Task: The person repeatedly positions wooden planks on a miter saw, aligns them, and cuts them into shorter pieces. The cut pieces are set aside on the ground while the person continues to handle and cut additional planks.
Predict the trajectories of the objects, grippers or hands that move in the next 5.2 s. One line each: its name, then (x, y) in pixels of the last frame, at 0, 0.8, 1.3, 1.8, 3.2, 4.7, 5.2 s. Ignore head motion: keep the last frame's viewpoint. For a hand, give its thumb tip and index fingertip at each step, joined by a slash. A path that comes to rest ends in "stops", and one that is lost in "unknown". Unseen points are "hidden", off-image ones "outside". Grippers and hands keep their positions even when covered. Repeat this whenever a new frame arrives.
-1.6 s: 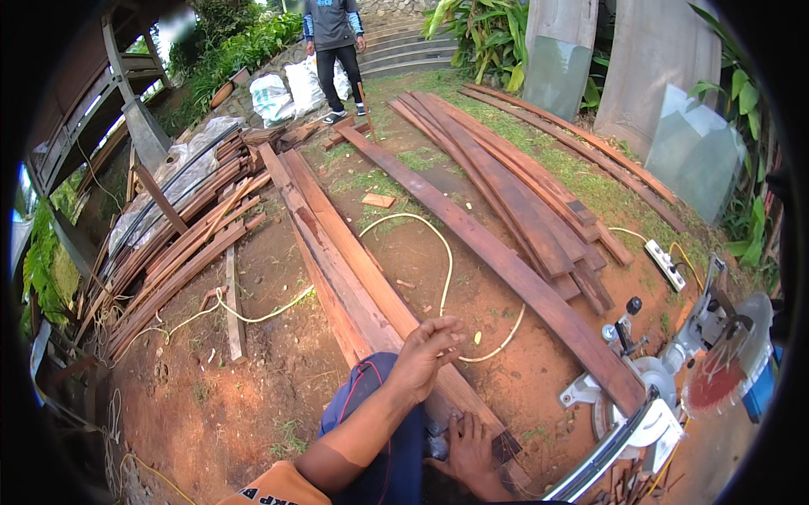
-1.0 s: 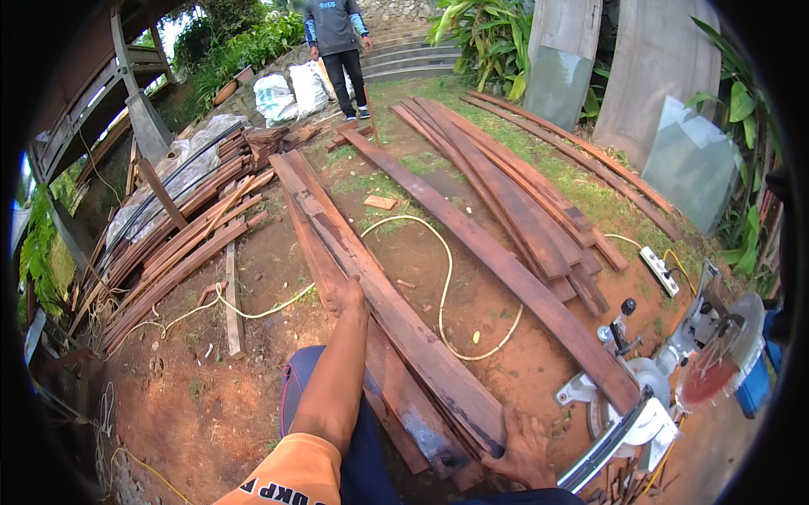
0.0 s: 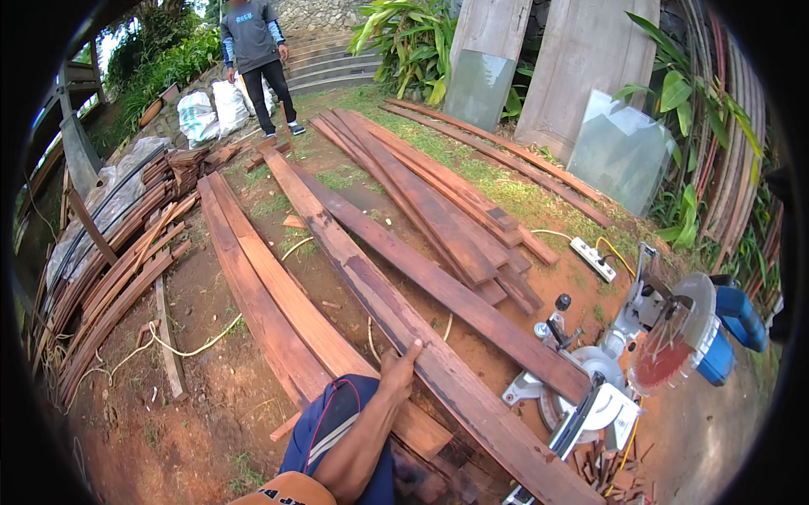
brown plank with dark streaks: (386, 309) (511, 309) (540, 319) (552, 326) (548, 327) (478, 294) (450, 280)
miter saw head with blue handle and red blade: (679, 336) (679, 336) (679, 336) (679, 336) (679, 336) (595, 464) (598, 457)
left hand: (420, 339)/(416, 338) (466, 367)/(474, 316) (513, 379)/(534, 334) (497, 369)/(521, 327) (495, 368)/(511, 326) (504, 365)/(518, 328) (509, 365)/(521, 329)
right hand: outside/(612, 497) (565, 413)/(589, 385) (573, 415)/(603, 407) (571, 410)/(593, 402) (568, 412)/(587, 402) outside outside

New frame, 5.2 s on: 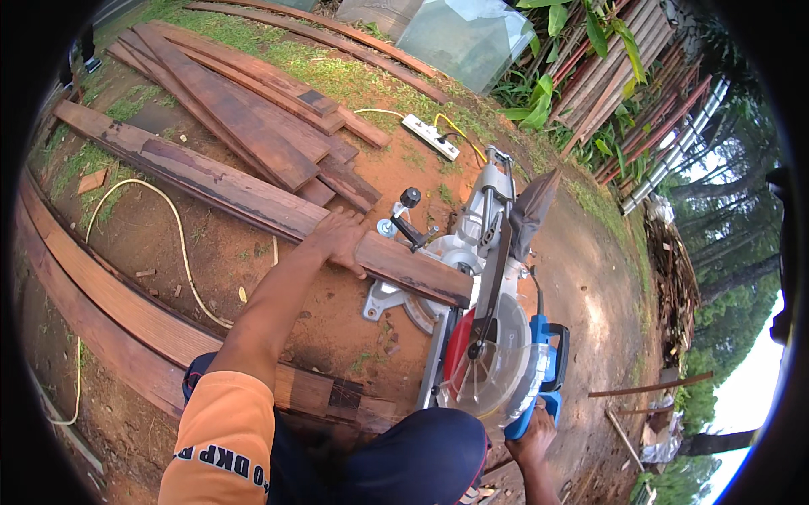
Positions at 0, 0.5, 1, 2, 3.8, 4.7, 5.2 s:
brown plank with dark streaks: (259, 205) (253, 175) (269, 182) (255, 210) (247, 197) (227, 84) (227, 84)
light orange plank with dark end: (133, 309) (133, 309) (133, 309) (133, 309) (133, 309) (133, 309) (116, 307)
miter saw head with blue handle and red blade: (496, 360) (502, 332) (509, 288) (565, 225) stops
left hand: (359, 276)/(361, 229) (365, 276)/(370, 230) (364, 276)/(369, 228) (349, 277)/(353, 228) (277, 228)/(279, 229) (89, 344)/(59, 265) (157, 259)/(138, 249)
right hand: (512, 426)/(523, 417) (524, 397)/(540, 379) (535, 341)/(544, 331) (444, 316)/(457, 315) (526, 471)/(546, 449) (313, 308)/(314, 261) (293, 404)/(290, 345)

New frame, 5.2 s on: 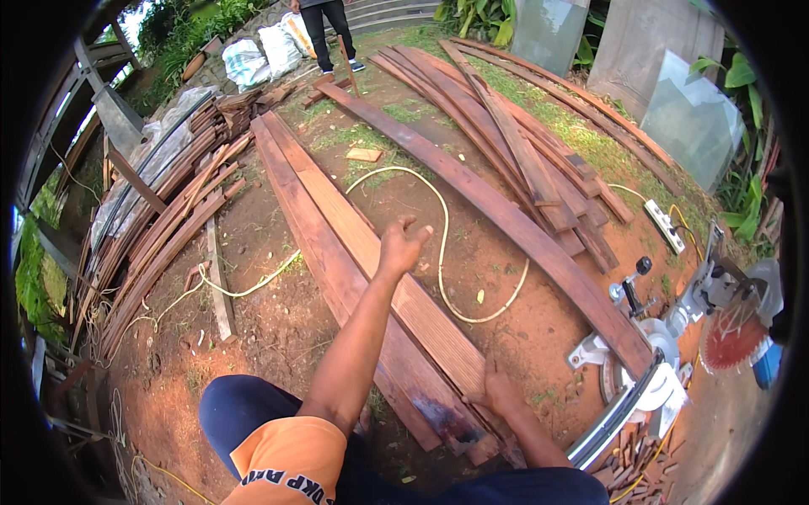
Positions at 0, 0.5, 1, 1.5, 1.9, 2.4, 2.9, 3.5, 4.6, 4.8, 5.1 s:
light orange plank with dark end: (364, 246) (375, 249) (426, 246) (466, 238) (525, 256) (548, 260) (550, 258) (545, 262) (528, 253) stops
left hand: (429, 230)/(411, 217) (386, 240)/(380, 252) (446, 267)/(476, 273) (479, 254)/(510, 257) (504, 248)/(488, 239) (571, 331)/(593, 284) (574, 329)/(595, 287) (558, 309)/(577, 270) (555, 310)/(577, 270) (557, 312)/(578, 273) (560, 316)/(579, 273)
right hand: (462, 401)/(493, 355) (540, 456)/(571, 418) (590, 499)/(622, 470) (608, 493)/(650, 463) (620, 407)/(656, 378) (627, 396)/(662, 384) (637, 392)/(654, 394) (623, 377)/(651, 380) (646, 369)/(643, 376) (667, 419)/(661, 421) unknown

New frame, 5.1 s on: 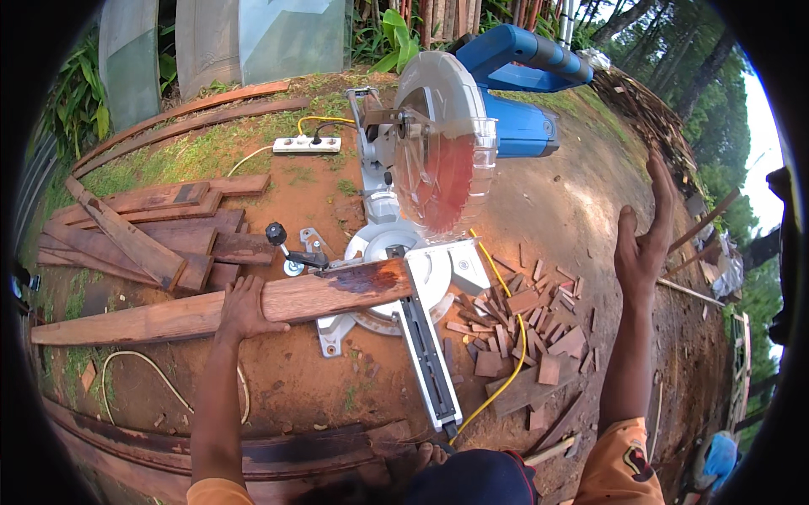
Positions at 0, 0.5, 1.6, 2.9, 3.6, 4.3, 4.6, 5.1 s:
miter saw head with blue handle and red blade: (445, 145) (457, 209) (475, 344) (484, 341) (477, 313) (459, 270) (449, 248) (454, 174)
left hand: (284, 333)/(260, 284) (290, 329)/(265, 281) (290, 326)/(269, 283) (297, 324)/(279, 282) (303, 321)/(285, 282) (302, 322)/(282, 280) (298, 323)/(278, 281) (294, 324)/(273, 281)
right hand: (625, 216)/(639, 166) (554, 183)/(547, 157) (529, 396)/(534, 358) (540, 399)/(547, 384) (540, 366)/(545, 344) (516, 316)/(521, 293) (504, 291)/(511, 268) (567, 174)/(590, 125)

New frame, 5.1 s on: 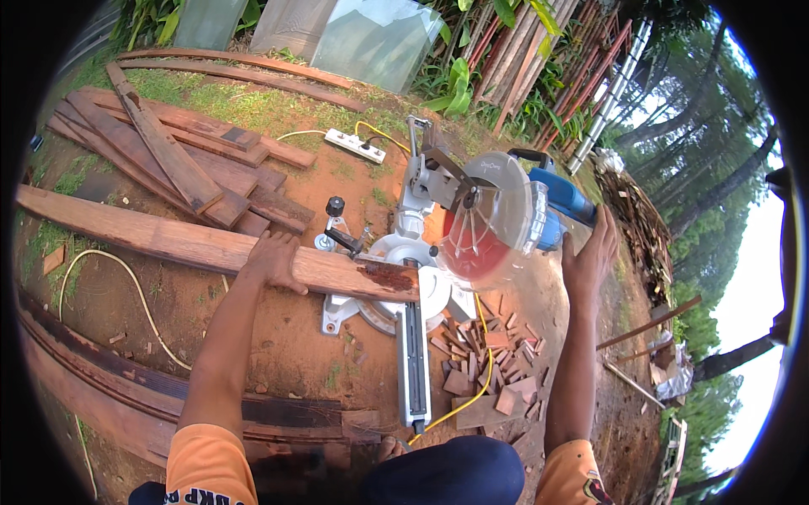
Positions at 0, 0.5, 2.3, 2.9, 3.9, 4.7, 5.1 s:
light orange plank with dark end: (212, 249) (201, 305) (199, 270) (198, 210) (142, 159) stops
reddish plank with black-stained end: (114, 417) (114, 417) (114, 417) (114, 417) (119, 404) (136, 347) (160, 306)
miter saw head with blue handle and red blade: (493, 217) (493, 198) stops
left hand: (300, 294)/(293, 249) (273, 343)/(274, 298) (231, 305)/(232, 299) (144, 284)/(140, 280) (86, 384)/(86, 396) (123, 327)/(129, 321) (123, 274)/(119, 273)
right hand: (571, 243)/(597, 214) (446, 338)/(447, 333) (551, 439)/(557, 415) (291, 342)/(311, 278) (411, 439)/(388, 404) (480, 425)/(480, 386) (435, 379)/(430, 329)

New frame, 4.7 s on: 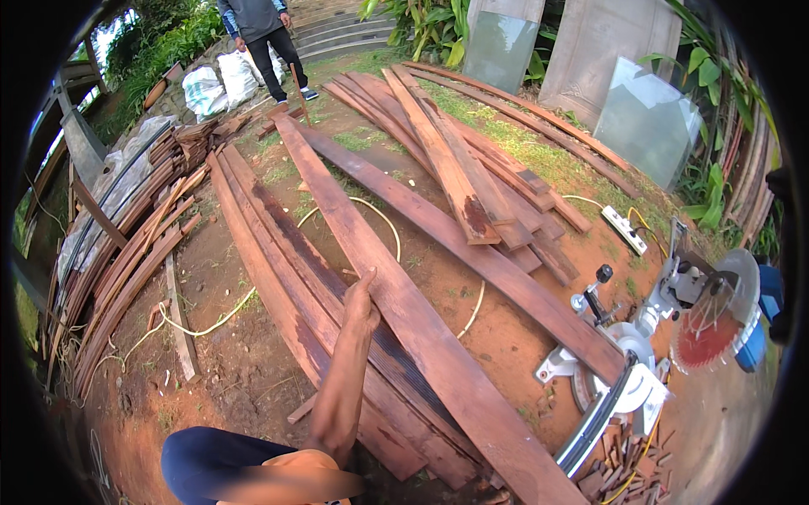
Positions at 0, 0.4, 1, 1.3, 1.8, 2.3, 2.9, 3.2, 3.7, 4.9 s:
reddish plank with black-stained end: (386, 284) (436, 272) (549, 287) (563, 293) (577, 298) (574, 296) (575, 293) (536, 277) (505, 259) (462, 238)
miter saw head with blue handle and red blade: (718, 316) (718, 316) (718, 316) (718, 316) (718, 316) (718, 316) (718, 316) (718, 316) (708, 354) (644, 440)
left hand: (374, 266)/(378, 267) (397, 232)/(389, 230) (527, 359)/(559, 307) (534, 352)/(561, 304) (534, 346)/(558, 299) (523, 337)/(546, 296) (523, 334)/(544, 293) (528, 336)/(545, 295) (537, 340)/(554, 297) (548, 343)/(563, 306)
right hand: outside/(604, 497) (584, 465)/(614, 418) (594, 394)/(615, 363) (608, 396)/(637, 392) (616, 393)/(634, 392) (601, 392)/(624, 388) (603, 400)/(632, 392) unknown

